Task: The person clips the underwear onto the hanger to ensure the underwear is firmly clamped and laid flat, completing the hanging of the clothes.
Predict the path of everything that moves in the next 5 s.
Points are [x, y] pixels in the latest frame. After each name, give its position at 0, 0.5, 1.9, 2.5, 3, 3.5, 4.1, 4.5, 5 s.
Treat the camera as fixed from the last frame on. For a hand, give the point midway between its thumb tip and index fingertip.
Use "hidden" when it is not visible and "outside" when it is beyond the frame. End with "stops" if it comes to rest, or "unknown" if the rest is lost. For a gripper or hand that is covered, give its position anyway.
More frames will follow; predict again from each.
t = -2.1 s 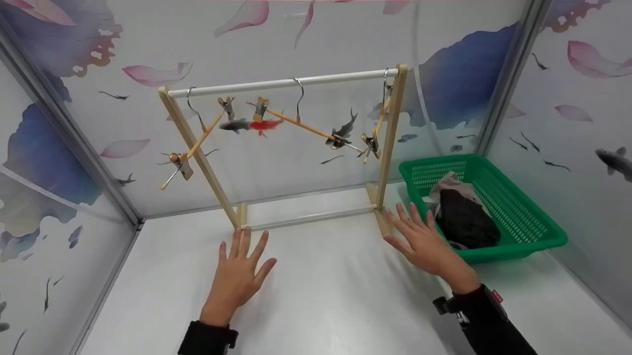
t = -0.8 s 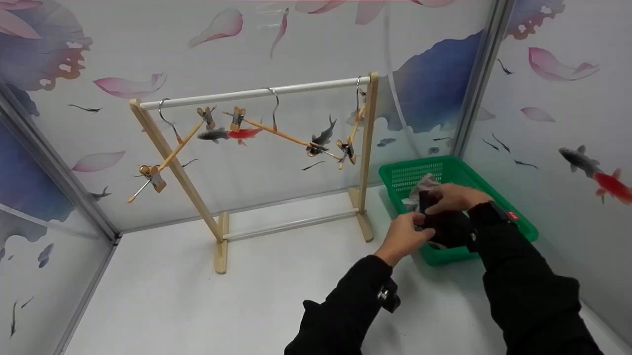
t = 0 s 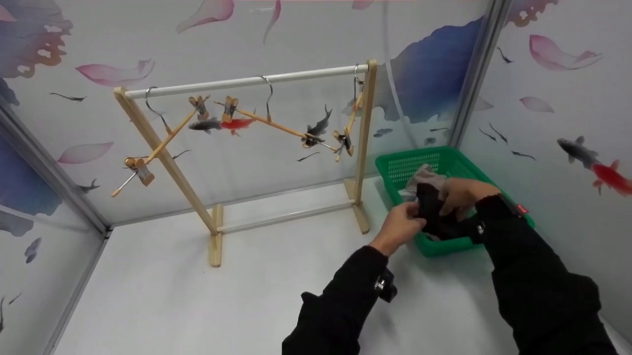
black pinstriped underwear: [439, 215] [401, 196] [311, 287] [319, 294] [320, 295] [305, 300] [305, 305] [305, 309] [305, 302]
left hand: [424, 212] [387, 208] [302, 271] [326, 273] [322, 277] [301, 253] [312, 257] [312, 276] [301, 269]
right hand: [442, 209] [410, 177] [341, 262] [337, 281] [340, 285] [320, 271] [321, 272] [317, 276] [329, 273]

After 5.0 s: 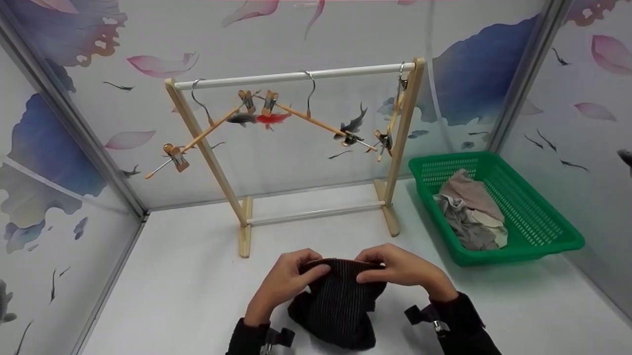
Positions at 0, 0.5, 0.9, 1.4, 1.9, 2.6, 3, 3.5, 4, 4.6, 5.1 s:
black pinstriped underwear: [336, 302] [334, 298] [342, 295] [343, 295] [337, 290] [331, 266] [336, 290] [331, 298] [331, 299] stops
left hand: [331, 268] [307, 274] [278, 274] [312, 283] [288, 262] [262, 245] [264, 257] [273, 256] [276, 257] [276, 253] [305, 274]
right hand: [360, 274] [383, 257] [390, 245] [386, 247] [394, 244] [415, 219] [419, 221] [385, 237] [382, 242] [382, 242] [362, 269]

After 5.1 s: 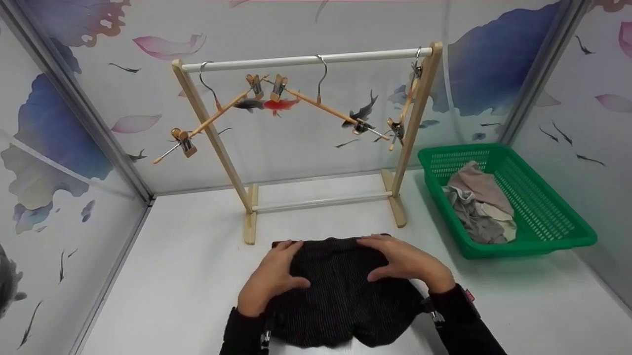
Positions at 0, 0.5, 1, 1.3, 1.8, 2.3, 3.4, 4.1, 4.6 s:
black pinstriped underwear: [338, 292] [339, 289] [339, 291] [339, 291] [341, 289] [340, 287] [327, 301] stops
left hand: [311, 262] [319, 283] [320, 287] [322, 287] [324, 286] [324, 286] [195, 150] [192, 141] [205, 146]
right hand: [368, 259] [368, 278] [370, 284] [372, 284] [377, 282] [372, 285] [303, 209] [239, 133] [228, 128]

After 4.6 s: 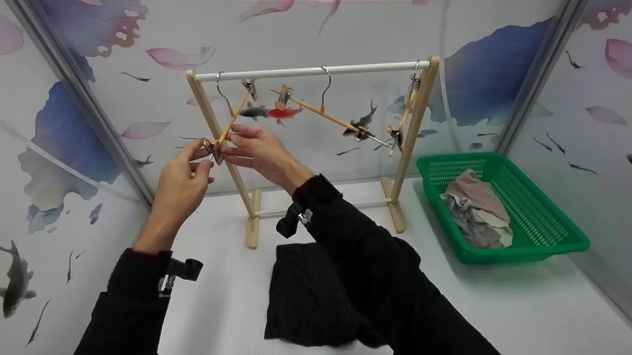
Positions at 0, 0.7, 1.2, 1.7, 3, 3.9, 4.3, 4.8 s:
wooden clip hanger: [231, 121] [227, 117] [248, 137] [258, 150] [300, 205] [305, 183] [324, 189] [332, 211]
left hand: [215, 151] [230, 158] [258, 181] [253, 179] [270, 169] [268, 180] [287, 195] [300, 217]
right hand: [236, 134] [236, 136] [254, 157] [268, 168] [324, 217] [360, 174] [377, 182] [382, 205]

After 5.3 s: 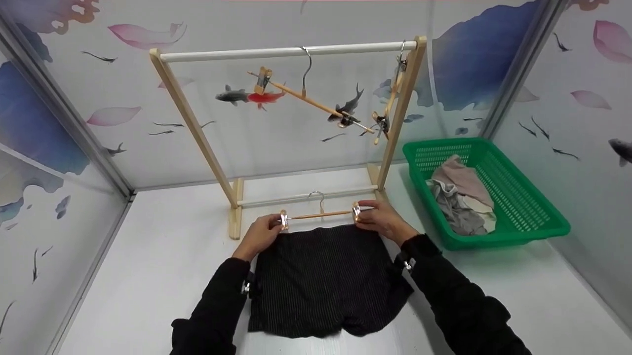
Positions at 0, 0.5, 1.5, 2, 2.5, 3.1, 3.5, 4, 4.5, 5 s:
left hand: [290, 222] [293, 228] [275, 237] [273, 238] [273, 235] [274, 237] [275, 238] [276, 240] [277, 240] [280, 234]
right hand: [363, 211] [362, 210] [297, 219] [291, 228] [293, 223] [290, 226] [292, 226] [288, 217] [286, 212] [283, 217]

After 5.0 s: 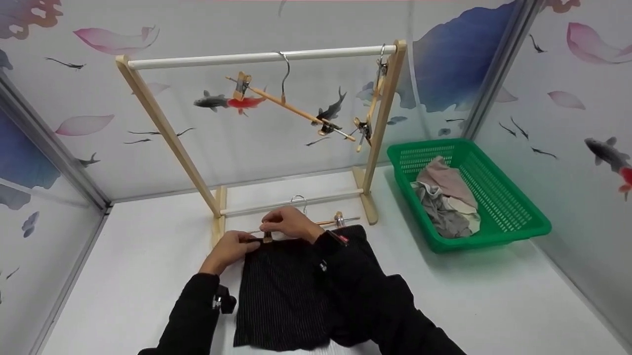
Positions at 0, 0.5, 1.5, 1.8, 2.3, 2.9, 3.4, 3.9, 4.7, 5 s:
black pinstriped underwear: [304, 291] [305, 290] [304, 288] [304, 288] [314, 288] [314, 288] [322, 287] stops
left hand: [265, 243] [267, 240] [266, 236] [266, 238] [260, 230] [318, 223] [337, 214] [342, 221] stops
right hand: [267, 225] [268, 221] [266, 225] [266, 224] [300, 213] [357, 221] [364, 225] [362, 230] stops

